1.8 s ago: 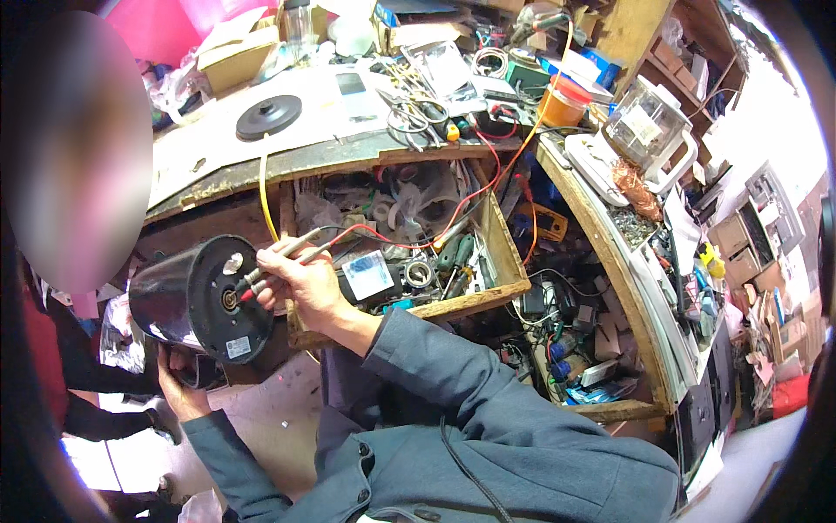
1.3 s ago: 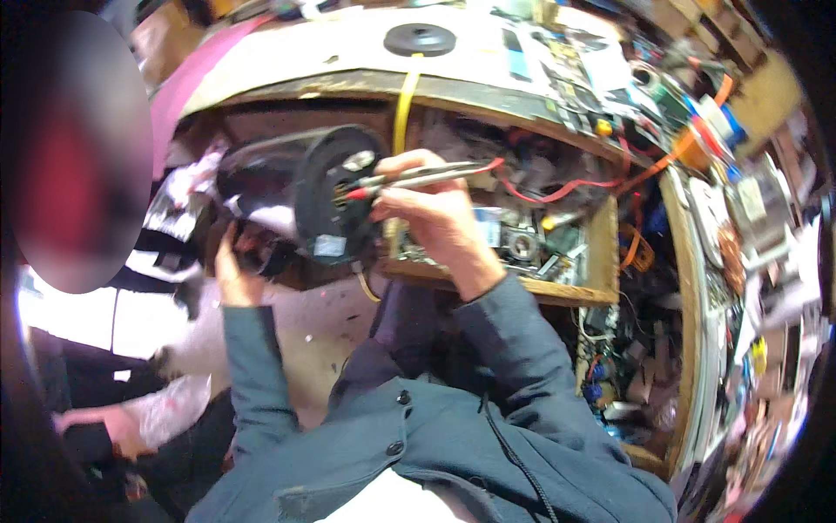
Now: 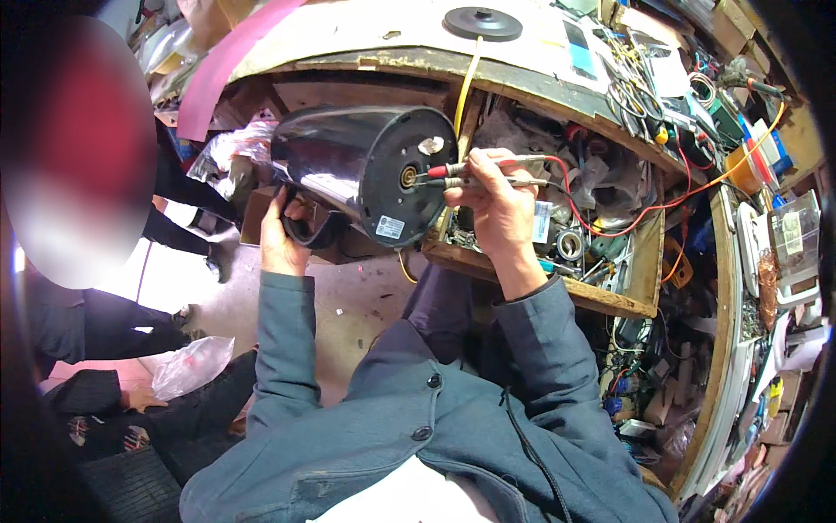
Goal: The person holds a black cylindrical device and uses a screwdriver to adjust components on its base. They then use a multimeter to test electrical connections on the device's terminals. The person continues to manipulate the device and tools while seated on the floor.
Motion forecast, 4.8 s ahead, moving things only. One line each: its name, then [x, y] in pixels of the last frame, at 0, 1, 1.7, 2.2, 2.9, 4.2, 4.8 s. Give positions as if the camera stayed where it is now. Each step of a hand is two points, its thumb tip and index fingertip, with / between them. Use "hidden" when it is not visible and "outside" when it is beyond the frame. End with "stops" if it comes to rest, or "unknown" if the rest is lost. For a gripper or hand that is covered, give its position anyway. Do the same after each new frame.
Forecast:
black electric kettle: [359, 170] [381, 179] [392, 177] [363, 177] [382, 173] stops
red and black multimeter probes: [481, 173] [495, 182] [494, 181] [489, 181] [507, 183] [502, 182] [494, 177]
left hand: [280, 186]/[285, 191] [297, 191]/[314, 190] [297, 187]/[317, 186] [292, 194]/[302, 195] [285, 191]/[294, 183] [293, 184]/[304, 185] [295, 187]/[308, 189]
right hand: [479, 157]/[471, 155] [501, 157]/[490, 166] [488, 158]/[480, 164] [477, 164]/[470, 169] [495, 162]/[488, 169] [495, 162]/[487, 170] [490, 156]/[485, 161]

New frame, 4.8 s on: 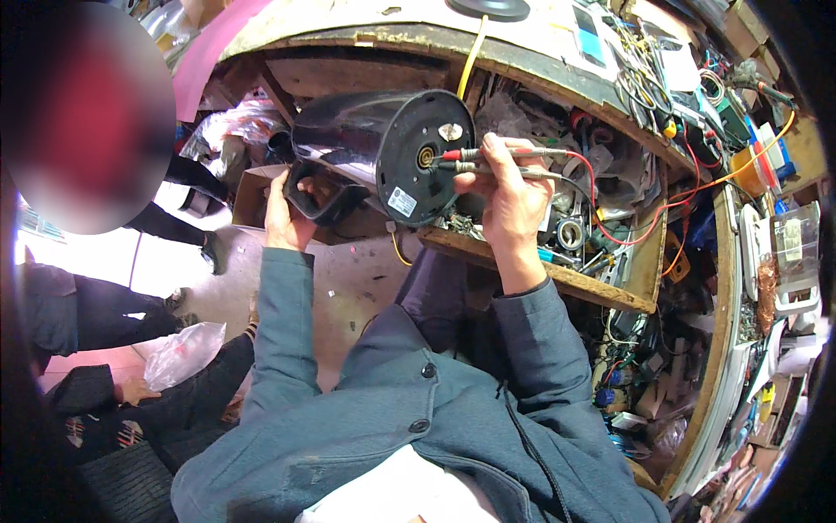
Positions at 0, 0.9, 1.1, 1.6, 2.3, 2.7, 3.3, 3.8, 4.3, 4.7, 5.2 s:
black electric kettle: [379, 152] [393, 159] [394, 158] [393, 159] [393, 161] [394, 160] [395, 161] [397, 162] [358, 172] stops
left hand: [286, 168]/[300, 170] [329, 171]/[328, 148] [333, 168]/[330, 147] [335, 173]/[325, 152] [338, 177]/[331, 159] [335, 177]/[329, 159] [337, 180]/[333, 162] [338, 181]/[332, 164] [312, 175]/[318, 169] [309, 172]/[320, 172] [306, 169]/[312, 169]
right hand: [493, 139]/[487, 144] [472, 138]/[472, 140] [470, 140]/[470, 142] [473, 143]/[470, 143] [478, 142]/[476, 144] [494, 147]/[490, 135] [482, 138]/[479, 140] [465, 143]/[464, 140] [440, 146]/[442, 148] stops

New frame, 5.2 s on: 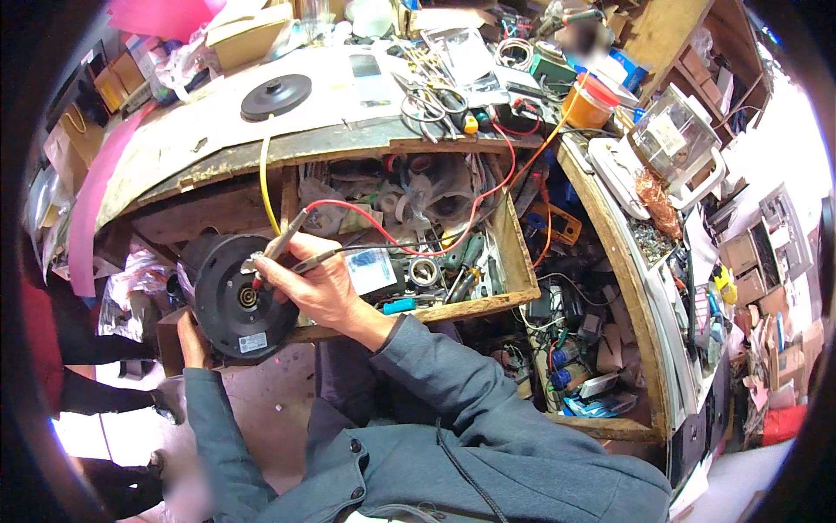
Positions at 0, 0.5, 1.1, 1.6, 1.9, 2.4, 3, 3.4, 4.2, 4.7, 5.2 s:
black electric kettle: [239, 294] [239, 294] [257, 278] [261, 273] [266, 270] [273, 272] [285, 269] [246, 216] [244, 125] [240, 114] [233, 111]
red and black multimeter probes: [290, 254] [290, 254] [310, 249] [311, 244] [316, 244] [442, 241] [442, 248] stops
left hand: [197, 309]/[202, 307] [198, 309]/[204, 304] [215, 312]/[214, 306] [225, 317]/[217, 301] [221, 322]/[215, 301] [236, 325]/[230, 310] [228, 303]/[223, 289] [164, 225]/[162, 205] [224, 175]/[177, 143] [222, 157]/[188, 142] [216, 158]/[188, 134]
right hand: [259, 264]/[267, 267] [260, 264]/[266, 267] [275, 256]/[275, 255] [280, 253]/[281, 247] [284, 249]/[285, 247] [442, 258]/[458, 247] [342, 268]/[333, 222] [309, 255]/[310, 201] [302, 146]/[300, 127] [454, 203]/[448, 194] [449, 264]/[453, 263]

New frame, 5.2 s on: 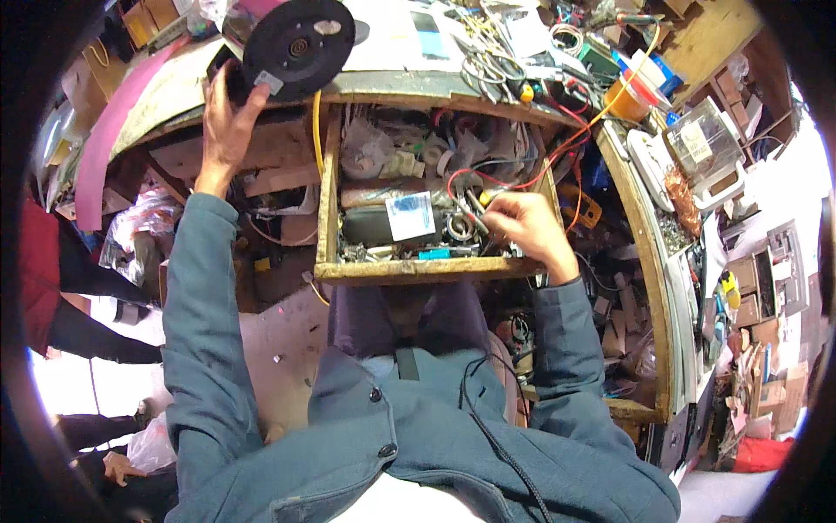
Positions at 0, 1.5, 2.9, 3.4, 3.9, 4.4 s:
black electric kettle: [287, 42] [291, 46] [285, 31] stops
short blue-handled screwdriver: [434, 254] [428, 253] [319, 77] [319, 78] [329, 69] [321, 64]
left hand: [264, 85]/[233, 61] [277, 98]/[241, 70] [300, 81]/[231, 47] [300, 82]/[233, 45] [313, 74]/[238, 41] [309, 73]/[236, 42]
right hand: [485, 222]/[488, 222] [445, 264]/[438, 249] [306, 80]/[316, 68] [303, 83]/[313, 68] [328, 53]/[331, 62] [317, 50]/[326, 39]

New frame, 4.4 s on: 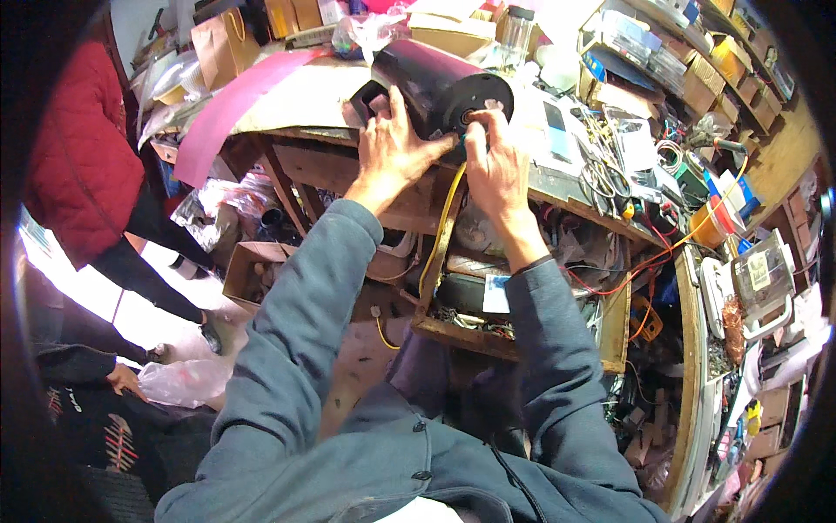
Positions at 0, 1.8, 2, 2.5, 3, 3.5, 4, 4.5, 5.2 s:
short blue-handled screwdriver: [473, 141] [474, 140] [477, 139] [476, 139] [476, 138] [476, 139] [475, 141] [560, 149] [543, 141]
left hand: [449, 137]/[388, 82] [455, 139]/[388, 86] [457, 139]/[389, 86] [457, 137]/[393, 92] [455, 138]/[452, 90] [451, 138]/[457, 120] [451, 133]/[453, 120] [477, 134]/[481, 125] [519, 161]/[523, 146]
right hand: [468, 124]/[475, 114] [464, 128]/[480, 118] [466, 136]/[481, 119] [468, 134]/[483, 121] [469, 138]/[481, 115] [467, 143]/[480, 121] [470, 144]/[472, 129] [547, 130]/[555, 126] [525, 138]/[539, 126]

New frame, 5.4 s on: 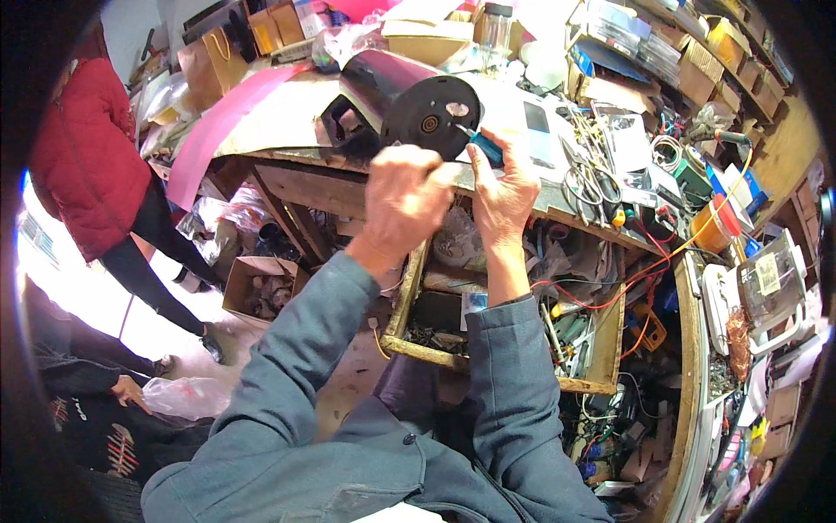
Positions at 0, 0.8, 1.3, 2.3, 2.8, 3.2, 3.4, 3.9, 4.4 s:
left hand: [446, 179]/[452, 161] [408, 155]/[350, 100] [411, 156]/[352, 101] [428, 161]/[365, 99] stops
right hand: [472, 148]/[486, 130] [465, 147]/[478, 130] [473, 146]/[484, 135] [492, 123]/[494, 135] [485, 136]/[486, 118] [490, 135]/[495, 122] [486, 134]/[496, 126] [478, 131]/[495, 119] [468, 140]/[483, 118]

